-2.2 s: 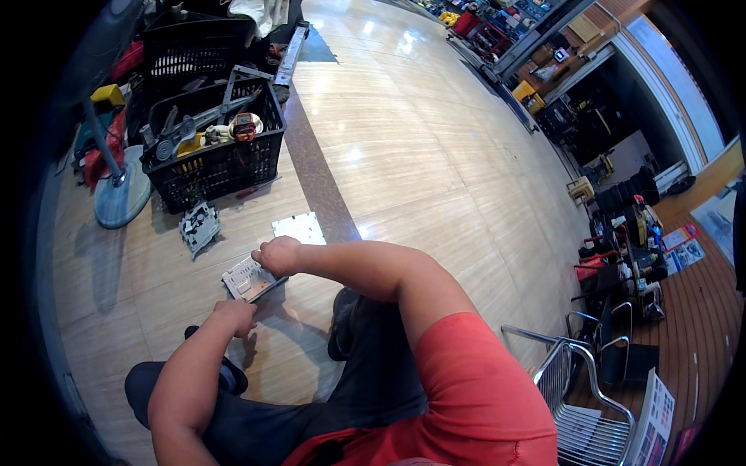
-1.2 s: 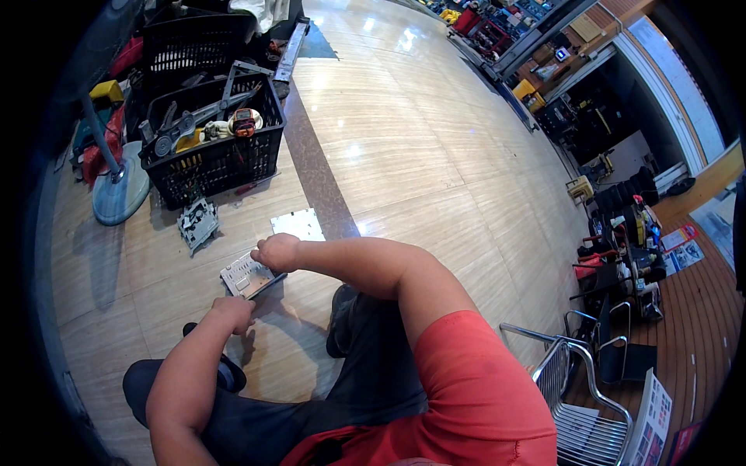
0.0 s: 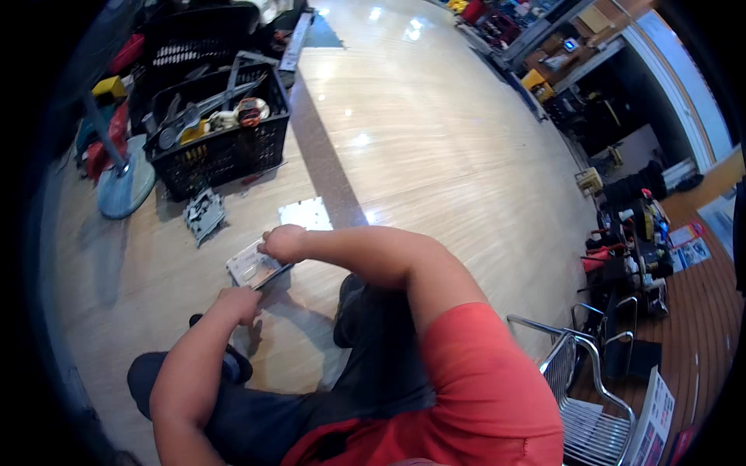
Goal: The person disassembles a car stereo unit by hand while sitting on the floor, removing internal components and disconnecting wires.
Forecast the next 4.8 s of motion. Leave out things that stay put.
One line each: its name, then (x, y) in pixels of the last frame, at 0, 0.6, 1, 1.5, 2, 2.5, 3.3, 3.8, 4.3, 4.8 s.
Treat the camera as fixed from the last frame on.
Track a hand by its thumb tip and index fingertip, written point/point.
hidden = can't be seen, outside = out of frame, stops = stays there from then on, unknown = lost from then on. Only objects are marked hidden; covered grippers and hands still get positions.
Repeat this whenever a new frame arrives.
small thin screwdriver: hidden hidden hidden hidden hidden hidden (261, 251) (260, 253) (260, 250) (275, 229)
left hand: (256, 314)/(254, 302) (257, 317)/(257, 310) (253, 319)/(251, 310) (253, 317)/(251, 306) (255, 317)/(251, 308) (251, 319)/(251, 310) (255, 273)/(248, 265) (251, 268)/(247, 267) (250, 265)/(246, 264) (247, 270)/(243, 270)
right hand: (279, 254)/(274, 249) (285, 248)/(276, 244) (282, 248)/(273, 245) (284, 247)/(278, 245) (286, 246)/(281, 244) (286, 244)/(280, 242) (269, 245)/(258, 235) (268, 246)/(259, 238) (268, 247)/(259, 238) (279, 238)/(277, 236)

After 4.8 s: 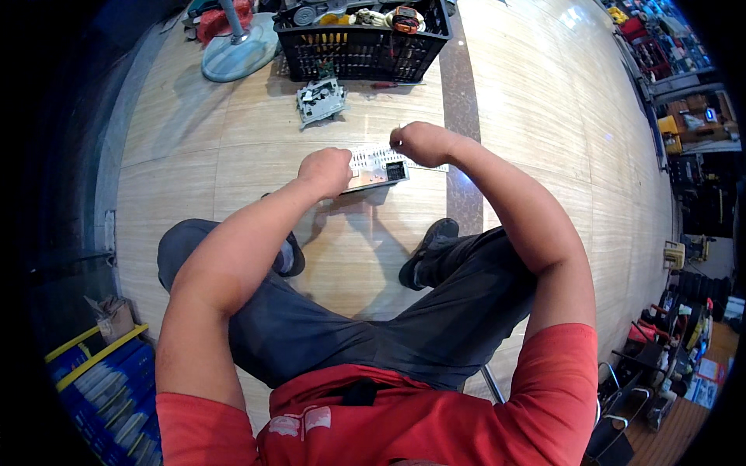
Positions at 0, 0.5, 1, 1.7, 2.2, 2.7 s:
small thin screwdriver: (397, 139) (386, 96) (391, 99) (431, 171) (437, 161) (435, 165)
left hand: (348, 168)/(342, 168) (374, 116)/(381, 124) (378, 112)/(382, 125) (346, 164)/(340, 154) (345, 176)/(344, 162) (344, 181)/(342, 167)
right hand: (399, 149)/(396, 146) (377, 117)/(371, 114) (385, 117)/(385, 115) (428, 174)/(431, 175) (432, 163)/(436, 164) (434, 170)/(438, 165)

